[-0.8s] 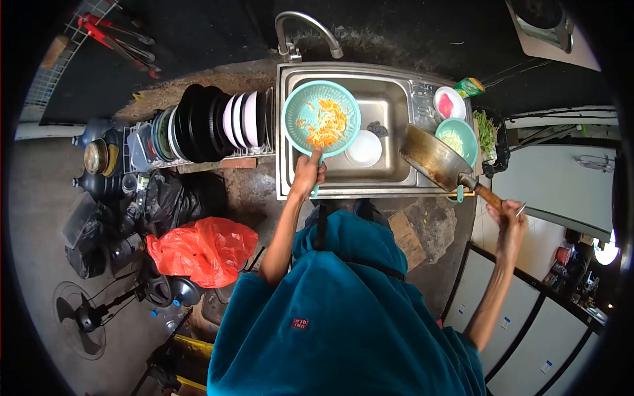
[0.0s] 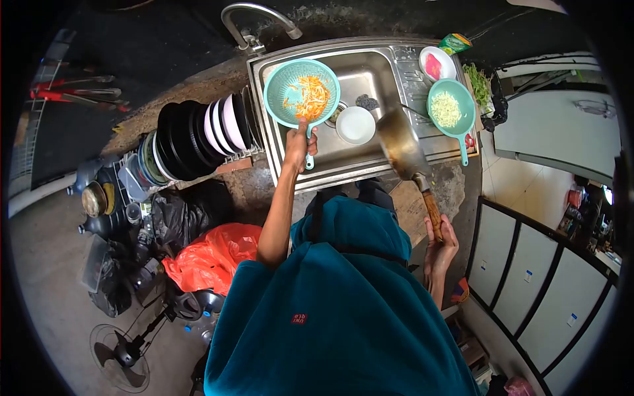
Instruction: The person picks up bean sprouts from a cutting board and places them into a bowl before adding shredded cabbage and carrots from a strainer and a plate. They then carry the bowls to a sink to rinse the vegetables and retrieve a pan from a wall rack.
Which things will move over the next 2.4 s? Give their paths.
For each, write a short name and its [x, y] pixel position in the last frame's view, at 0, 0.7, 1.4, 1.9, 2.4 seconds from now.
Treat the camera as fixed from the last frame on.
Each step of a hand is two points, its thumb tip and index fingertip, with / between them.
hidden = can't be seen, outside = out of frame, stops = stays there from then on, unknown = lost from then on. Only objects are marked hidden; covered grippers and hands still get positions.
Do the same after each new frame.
teal strainer with shredded carrots: [301, 94] [285, 86] [298, 81] [338, 85] [346, 89]
metal saucepan with wooden handle: [401, 145] [368, 129] [369, 102] [371, 99] [363, 130]
left hand: [306, 116]/[316, 131] [326, 127]/[319, 123] [311, 116]/[309, 125] [314, 128]/[298, 102] [304, 130]/[296, 96]
right hand: [447, 223]/[440, 216] [412, 215]/[408, 196] [387, 151]/[386, 157] [369, 140]/[368, 146] [368, 145]/[366, 150]

